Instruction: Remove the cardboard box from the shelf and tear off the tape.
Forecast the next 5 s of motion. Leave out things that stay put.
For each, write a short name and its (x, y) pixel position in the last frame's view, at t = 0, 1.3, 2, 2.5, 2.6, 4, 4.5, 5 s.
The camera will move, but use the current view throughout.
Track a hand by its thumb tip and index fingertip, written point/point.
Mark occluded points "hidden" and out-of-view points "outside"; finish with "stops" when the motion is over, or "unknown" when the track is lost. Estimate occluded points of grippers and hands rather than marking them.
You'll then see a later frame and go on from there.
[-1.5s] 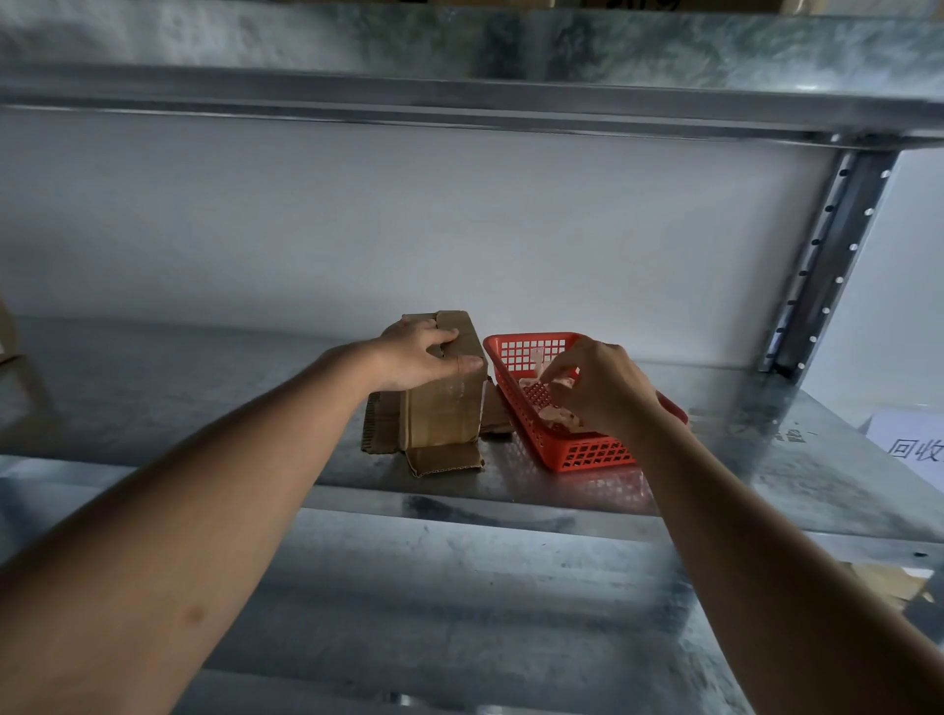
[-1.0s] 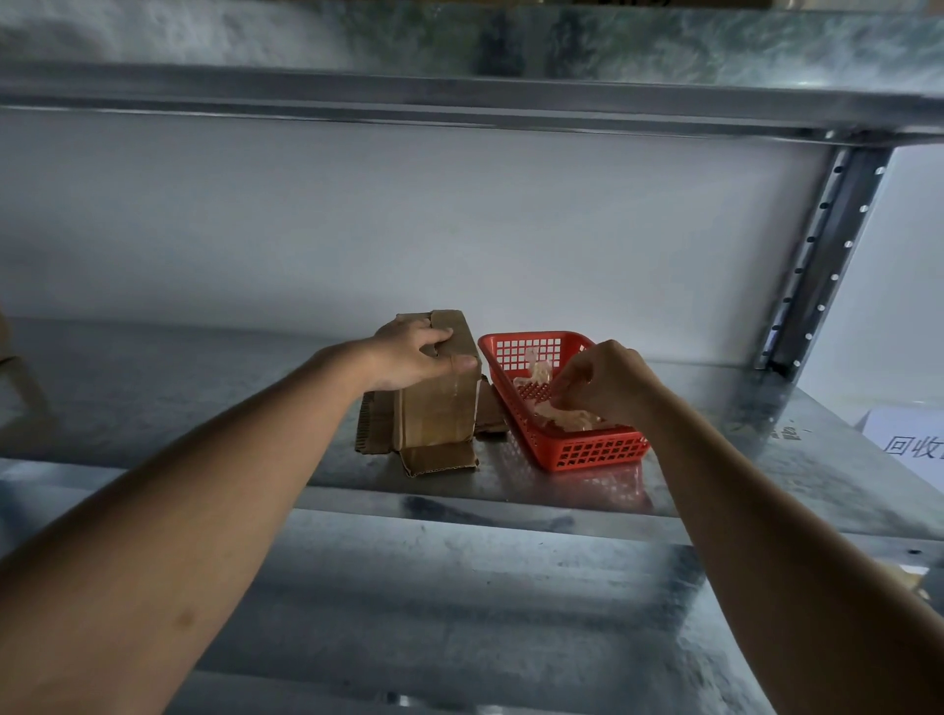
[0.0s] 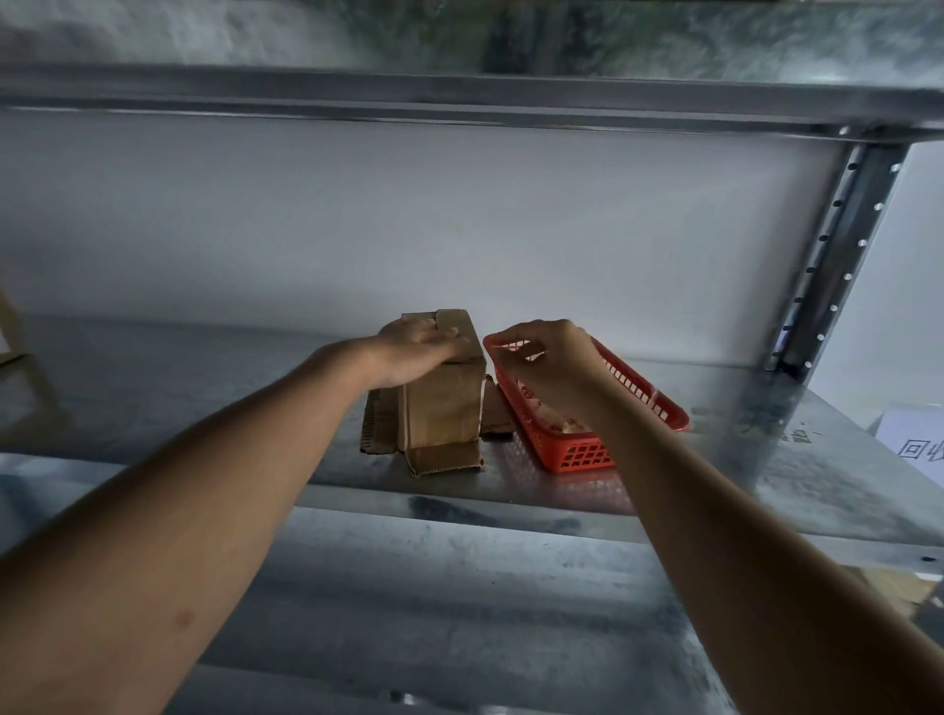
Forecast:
small plain brown cardboard box: (440, 395) (407, 392) (398, 394) (396, 392) (395, 393) (423, 378) (398, 363) (390, 376)
left hand: (468, 338)/(449, 326) (393, 327)/(408, 334) (370, 323)/(363, 311) (351, 334)/(403, 338) (352, 335)/(402, 342) (402, 327)/(352, 270) (374, 346)/(324, 315) (362, 366)/(353, 321)
right hand: (498, 350)/(491, 342) (421, 347)/(443, 314) (422, 342)/(413, 309) (453, 335)/(419, 331) (453, 341)/(418, 347) (466, 341)/(474, 324) (430, 383)/(463, 320) (430, 403)/(473, 327)

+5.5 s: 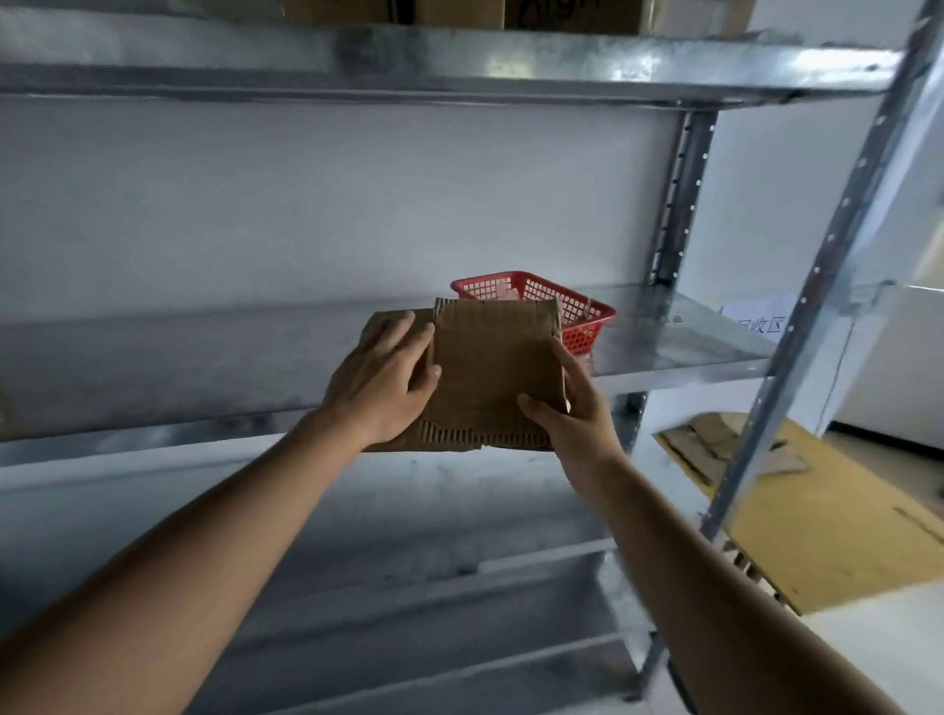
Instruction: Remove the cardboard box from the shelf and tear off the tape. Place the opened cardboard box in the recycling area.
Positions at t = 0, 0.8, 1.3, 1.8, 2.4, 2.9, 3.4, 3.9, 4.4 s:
small plain brown cardboard box: (465, 374) (931, 608) outside (932, 480) (820, 426) (759, 421) (744, 442) stops
left hand: (436, 363)/(426, 320) (833, 536)/(813, 491) (942, 549)/(914, 513) (848, 468)/(824, 448) (775, 433)/(751, 417) (741, 435)/(720, 420) (745, 464)/(724, 433) stops
right hand: (518, 402)/(548, 342) outside outside outside (856, 432)/(848, 418) (787, 424)/(782, 408) (773, 459)/(739, 422) (753, 452)/(732, 430) (750, 449)/(741, 429)

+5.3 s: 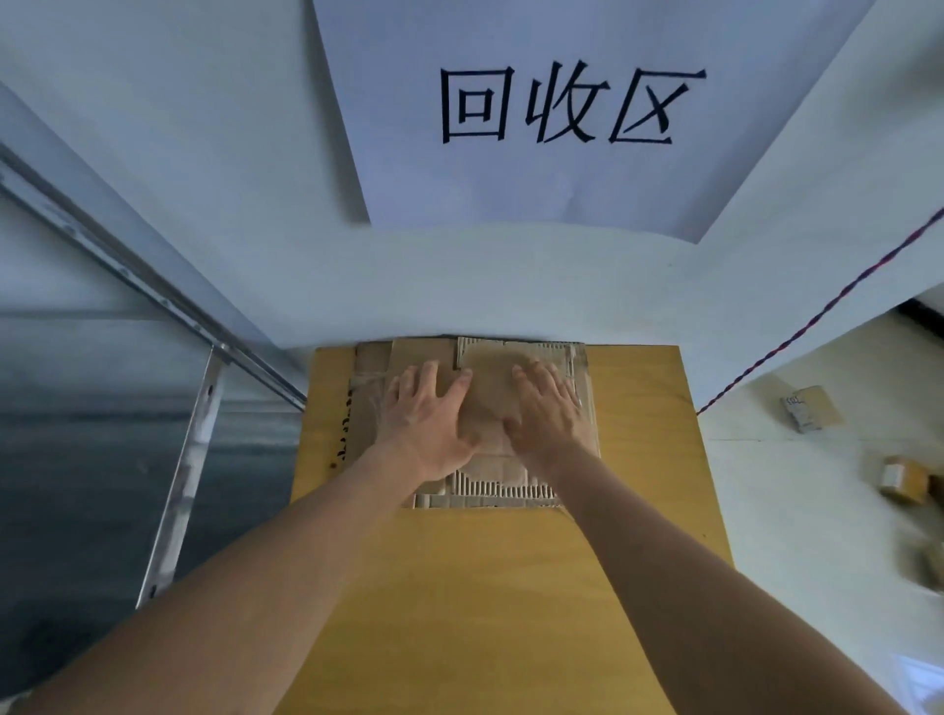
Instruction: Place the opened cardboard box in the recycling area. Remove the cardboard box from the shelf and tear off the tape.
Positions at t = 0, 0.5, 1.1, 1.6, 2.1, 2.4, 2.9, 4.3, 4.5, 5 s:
small plain brown cardboard box: (481, 413) (425, 402) stops
left hand: (484, 433)/(469, 361) (465, 446)/(460, 365) outside unknown
right hand: (501, 409)/(519, 358) (509, 428)/(523, 381) unknown

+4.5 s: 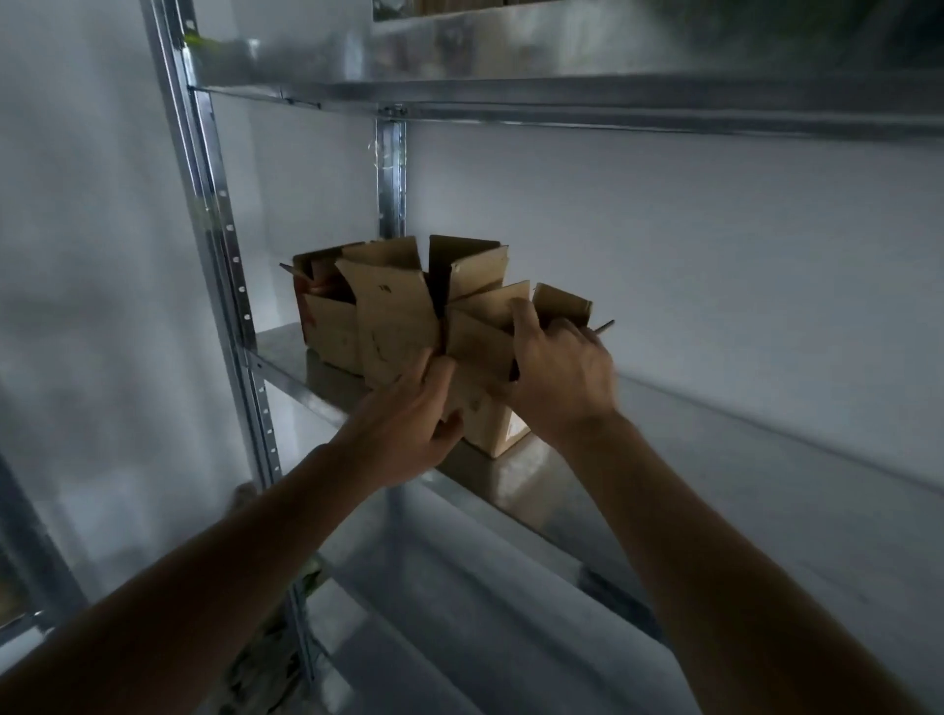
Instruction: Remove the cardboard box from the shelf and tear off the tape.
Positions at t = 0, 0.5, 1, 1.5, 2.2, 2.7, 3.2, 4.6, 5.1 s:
small cardboard box with white label: (504, 369) (545, 385) (748, 427) outside outside outside outside outside outside
left hand: (464, 411)/(454, 377) (515, 435)/(493, 336) (731, 558)/(689, 356) outside outside outside outside outside outside
right hand: (489, 379)/(513, 312) (575, 392)/(550, 354) (877, 459)/(874, 435) outside outside outside outside outside outside

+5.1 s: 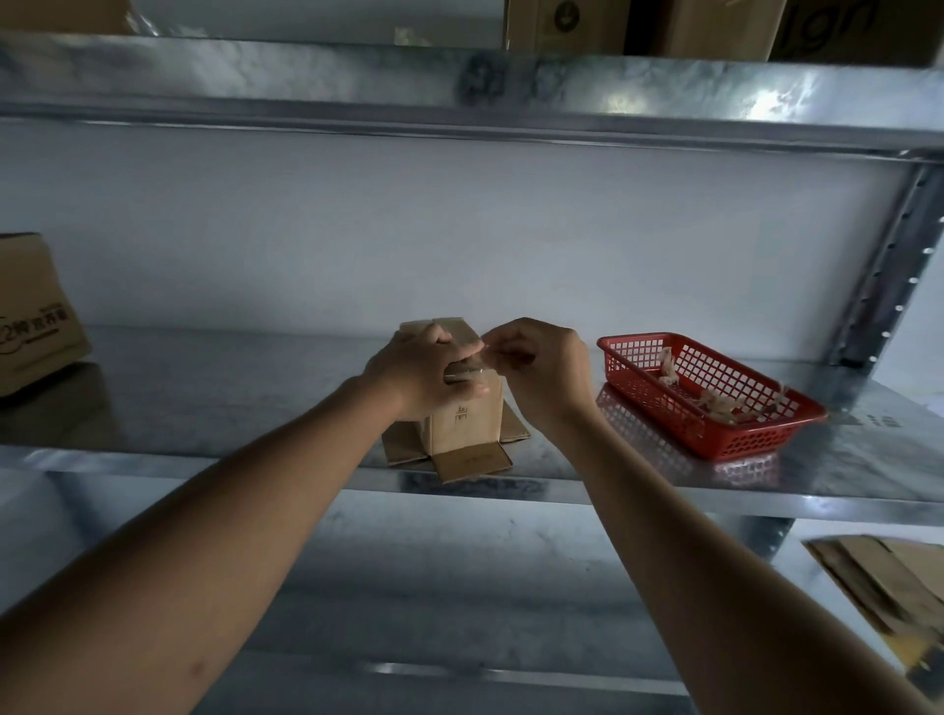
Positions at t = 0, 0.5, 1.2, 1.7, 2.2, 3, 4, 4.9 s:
small cardboard box with white label: (454, 398) (455, 397) (451, 381) (449, 381) (470, 382) (499, 380) stops
strip of clear packing tape: (475, 367) (469, 375) (486, 354) (490, 344) (525, 338) (551, 346) (560, 362) (567, 359)
left hand: (488, 386)/(476, 349) (454, 411)/(469, 345) (479, 402)/(468, 330) (470, 401)/(466, 331) (498, 398)/(490, 332) (533, 401)/(529, 333) (536, 403)/(552, 343) (533, 401)/(556, 347)
right hand: (490, 359)/(487, 347) (488, 372)/(480, 363) (519, 381)/(527, 327) (506, 345)/(501, 342) (519, 334)/(529, 330) (562, 346)/(566, 363) (552, 354)/(570, 367) (577, 361)/(570, 357)

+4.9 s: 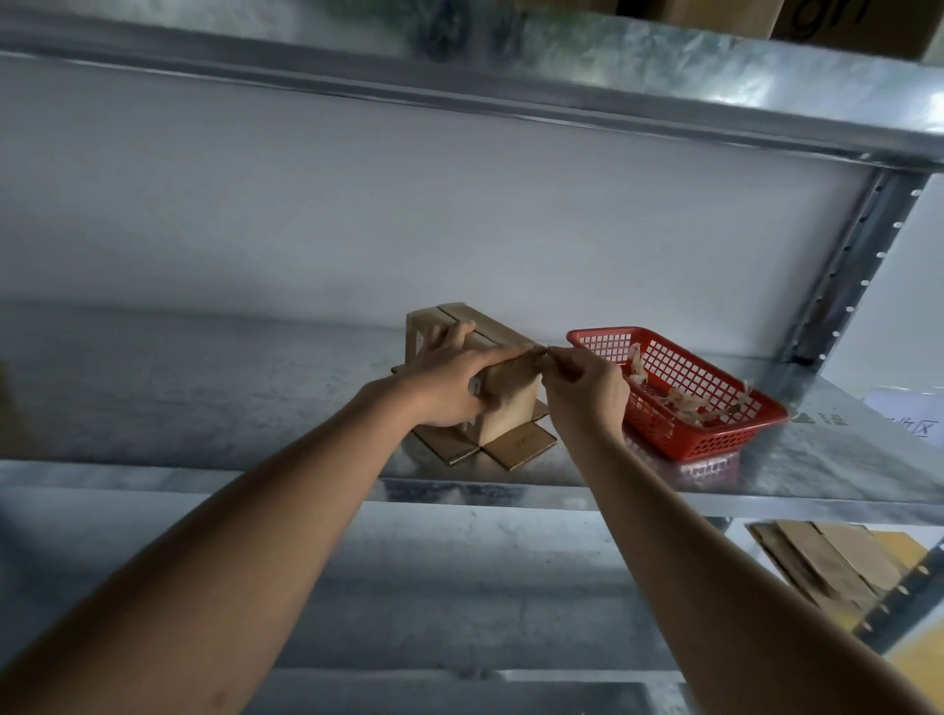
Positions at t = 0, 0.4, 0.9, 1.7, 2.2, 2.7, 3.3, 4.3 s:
small cardboard box with white label: (472, 380) (476, 379) (483, 381) (548, 388) (558, 392) stops
strip of clear packing tape: (537, 355) (542, 355) (554, 347) (664, 393) (664, 397) (653, 404) (647, 403) (664, 392)
left hand: (501, 401)/(527, 343) (500, 400)/(531, 343) (510, 401)/(518, 334) (589, 404)/(582, 335) stops
right hand: (548, 358)/(540, 354) (551, 355)/(553, 354) (565, 317)/(557, 334) (669, 393)/(676, 390) (675, 395)/(681, 393) (659, 391)/(674, 393) (666, 397)/(669, 389) (678, 385)/(687, 377)

